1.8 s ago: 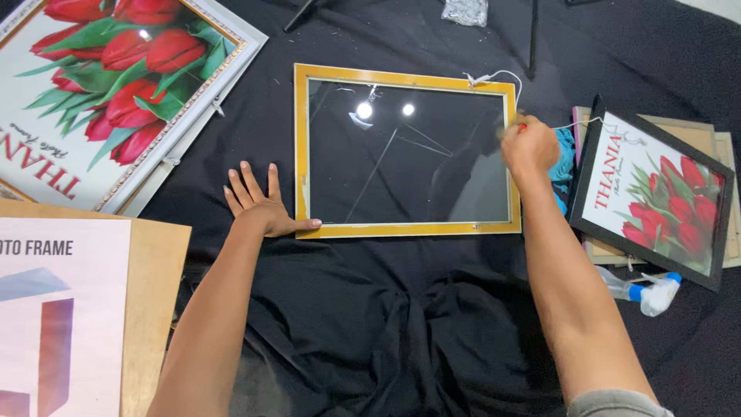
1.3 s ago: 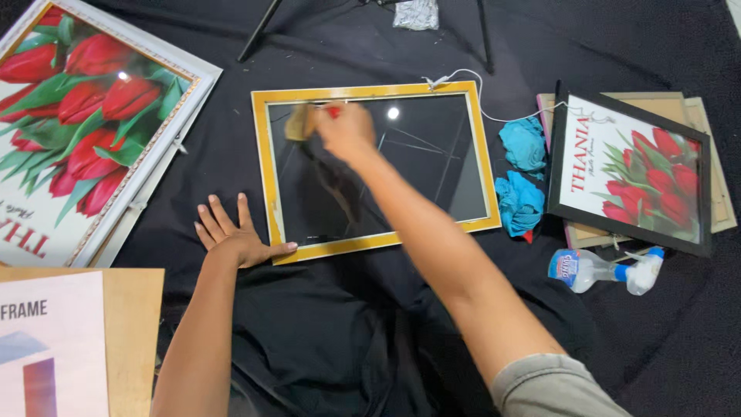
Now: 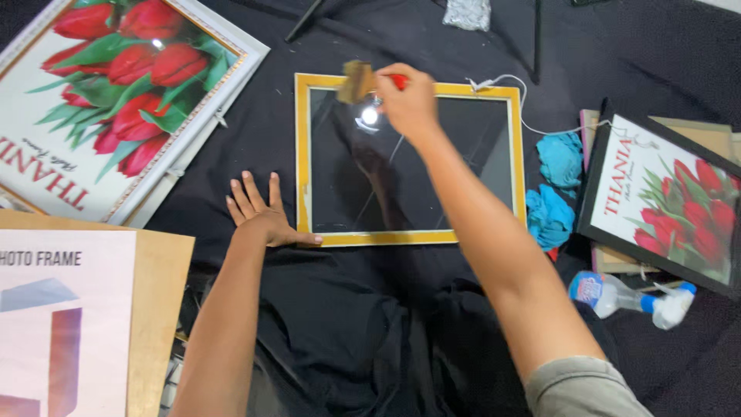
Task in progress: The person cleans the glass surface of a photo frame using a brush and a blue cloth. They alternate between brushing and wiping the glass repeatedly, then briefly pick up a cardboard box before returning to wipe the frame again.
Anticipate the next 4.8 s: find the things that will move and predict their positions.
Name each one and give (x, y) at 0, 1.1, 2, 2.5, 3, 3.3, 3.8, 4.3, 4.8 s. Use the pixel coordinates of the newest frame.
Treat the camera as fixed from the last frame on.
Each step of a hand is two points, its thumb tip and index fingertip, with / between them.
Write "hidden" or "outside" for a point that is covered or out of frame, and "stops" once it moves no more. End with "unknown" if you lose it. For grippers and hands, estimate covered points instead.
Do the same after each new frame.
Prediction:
paintbrush with red-tipped wooden handle: (369, 81) (516, 196) (508, 177) (479, 93) (337, 123) (353, 223) (439, 203) (455, 189) (525, 161)
left hand: (320, 244)/(270, 175) (313, 238)/(263, 164) (308, 242)/(256, 179) (319, 246)/(269, 182) (324, 245)/(275, 176) (320, 244)/(274, 171) (318, 242)/(271, 170) (313, 244)/(264, 171) (308, 246)/(260, 174)
right hand: (381, 79)/(377, 81) (512, 192)/(511, 191) (506, 156)/(513, 160) (470, 87)/(478, 83) (340, 113)/(339, 120) (365, 222)/(361, 217) (455, 213)/(452, 208) (463, 196)/(459, 193) (520, 157)/(520, 158)

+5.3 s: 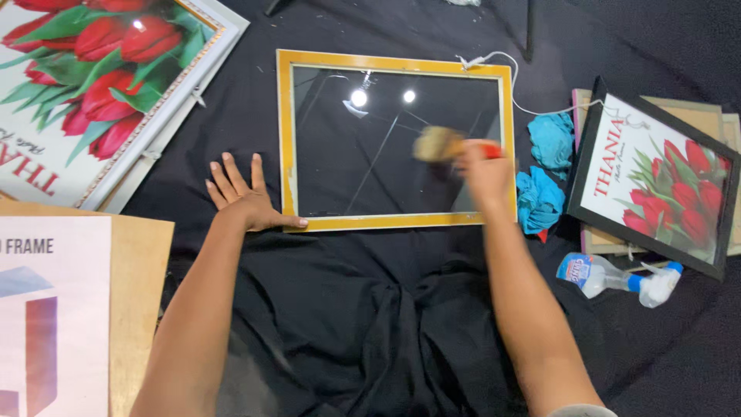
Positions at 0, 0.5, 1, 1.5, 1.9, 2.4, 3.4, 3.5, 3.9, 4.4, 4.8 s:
paintbrush with red-tipped wooden handle: (454, 146) (355, 164) (390, 100) (503, 94) (346, 113) (508, 161) (443, 263) (432, 263) stops
crumpled blue cloth: (538, 200) (538, 200) (538, 200) (538, 200) (538, 200) (538, 200) (538, 200) (538, 200) (533, 195) (537, 166) (399, 195)
left hand: (305, 227)/(252, 156) (311, 230)/(259, 156) (309, 229)/(258, 157) (307, 232)/(256, 161) (300, 235)/(247, 163) (299, 232)/(246, 159) (398, 292)/(386, 247) (409, 331)/(397, 281) (399, 255)/(399, 238) (411, 233)/(414, 199) (349, 168)/(372, 171)
right hand: (469, 142)/(466, 147) (373, 167)/(371, 163) (403, 110)/(405, 108) (514, 80)/(514, 88) (340, 112)/(340, 104) (491, 149)/(489, 154) (453, 226)/(472, 219) (489, 199)/(500, 194) (524, 190)/(535, 179) (517, 174)/(525, 165) (412, 197)/(401, 194)

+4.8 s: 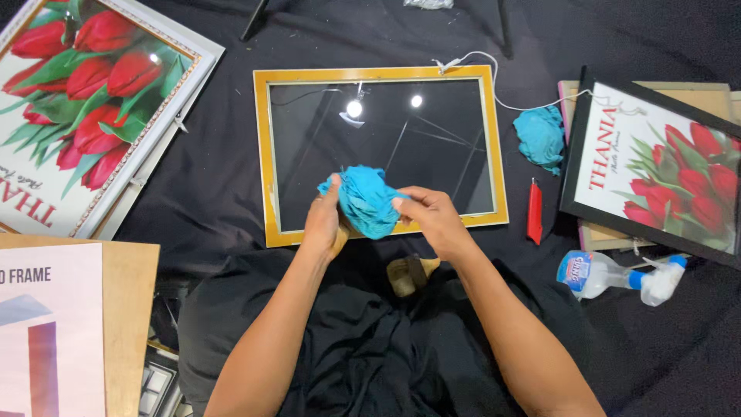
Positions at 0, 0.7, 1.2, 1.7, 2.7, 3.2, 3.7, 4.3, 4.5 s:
crumpled blue cloth: (366, 200) (383, 207) (377, 251) (387, 254) (336, 237) (385, 246) (451, 177) (317, 198) (452, 166)
left hand: (334, 176)/(358, 177) (367, 189)/(382, 184) (353, 208)/(354, 200) (351, 218)/(345, 192) (326, 186)/(345, 190) (366, 206)/(355, 206) (300, 161)/(272, 146) (292, 177)/(268, 171) (293, 178)/(272, 169)
right hand: (396, 201)/(387, 199) (415, 179)/(397, 182) (385, 224)/(386, 205) (399, 190)/(377, 193) (381, 191)/(355, 199) (372, 227)/(381, 197) (448, 174)/(457, 168) (335, 219)/(326, 203) (452, 178)/(458, 162)

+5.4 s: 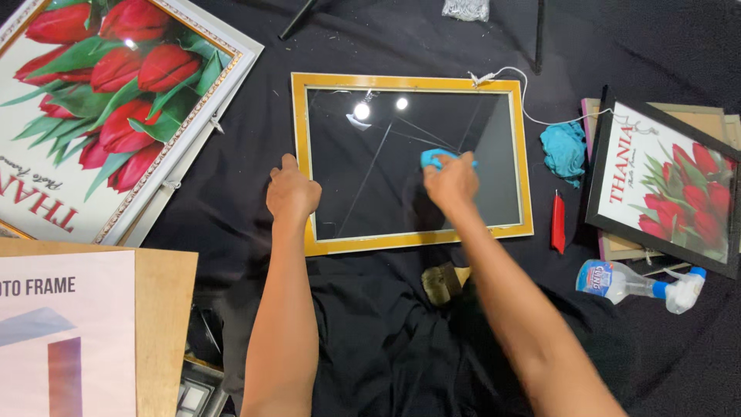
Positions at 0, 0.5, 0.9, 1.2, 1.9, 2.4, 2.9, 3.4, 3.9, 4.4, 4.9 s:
crumpled blue cloth: (442, 161) (414, 174) (443, 158) (324, 178) (430, 147) (419, 130) (506, 105) (416, 103) (328, 122) (486, 186) (402, 217)
left hand: (307, 188)/(292, 167) (301, 192)/(287, 174) (314, 181)/(291, 174) (302, 179)/(284, 178) (304, 174)/(285, 173) (301, 181)/(283, 182) (308, 180)/(284, 150) (318, 174)/(296, 145) (313, 169)/(291, 139) (305, 154)/(269, 129) (396, 234)/(395, 218)
right hand: (427, 165)/(435, 155) (405, 199)/(413, 184) (423, 164)/(437, 161) (313, 202)/(317, 183) (412, 159)/(428, 154) (409, 150)/(413, 133) (495, 115)/(499, 105) (400, 119)/(410, 109) (331, 147)/(315, 128) (479, 194)/(475, 180) (404, 223)/(397, 208)

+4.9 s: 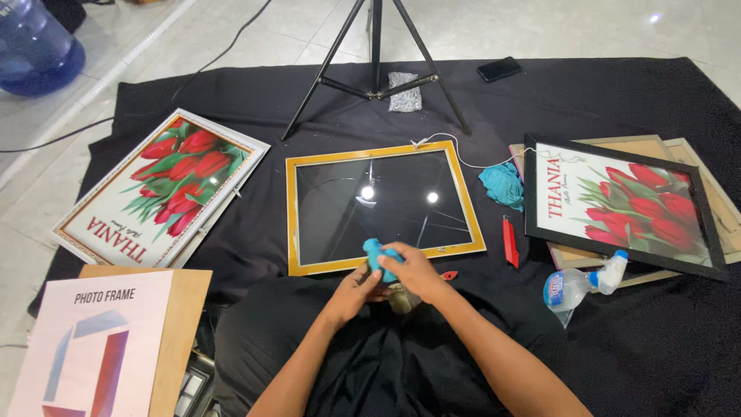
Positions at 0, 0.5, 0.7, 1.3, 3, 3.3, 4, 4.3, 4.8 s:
crumpled blue cloth: (382, 258) (326, 248) (301, 243) (443, 254) (359, 225) (433, 218) (433, 228) (424, 254) (309, 257)
left hand: (377, 271)/(381, 264) (329, 254)/(311, 230) (317, 252)/(297, 232) (452, 270)/(451, 253) (379, 231)/(364, 223) (447, 224)/(451, 206) (441, 244)/(436, 228) (422, 265)/(421, 254) (317, 254)/(303, 252)
right hand: (381, 260)/(379, 252) (369, 270)/(378, 242) (371, 279)/(380, 252) (357, 302)/(368, 289) (351, 320)/(358, 297) (348, 319)/(353, 301) (345, 314)/(352, 295) (359, 302)/(364, 283) (365, 304)/(370, 268)

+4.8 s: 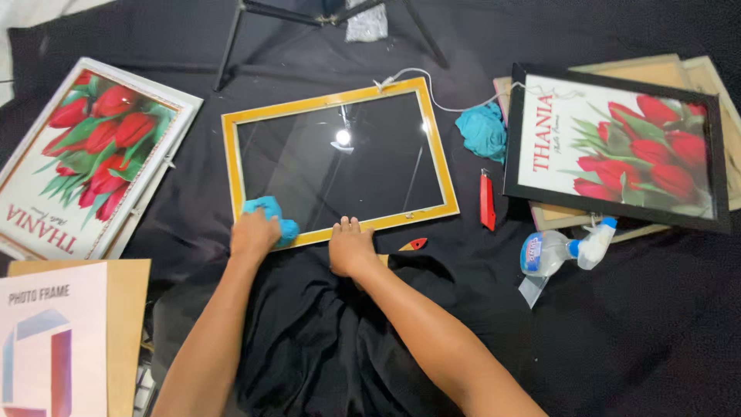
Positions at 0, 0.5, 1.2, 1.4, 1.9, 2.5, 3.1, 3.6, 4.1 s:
crumpled blue cloth: (270, 217) (431, 186) (268, 187) (354, 162) (354, 158) (298, 146) (410, 121) (427, 210) (336, 208)
left hand: (278, 213)/(263, 211) (446, 197)/(436, 183) (282, 178)/(260, 184) (372, 176)/(357, 169) (356, 164)/(352, 147) (312, 147)/(295, 143) (404, 141)/(413, 124) (423, 228)/(445, 216) (324, 229)/(345, 213)
right hand: (336, 262)/(339, 223) (327, 266)/(333, 246) (329, 263)/(337, 244) (316, 264)/(319, 243) (336, 266)/(344, 241) (331, 270)/(339, 255) (310, 256)/(319, 248) (320, 262)/(322, 250) (339, 266)/(343, 244)

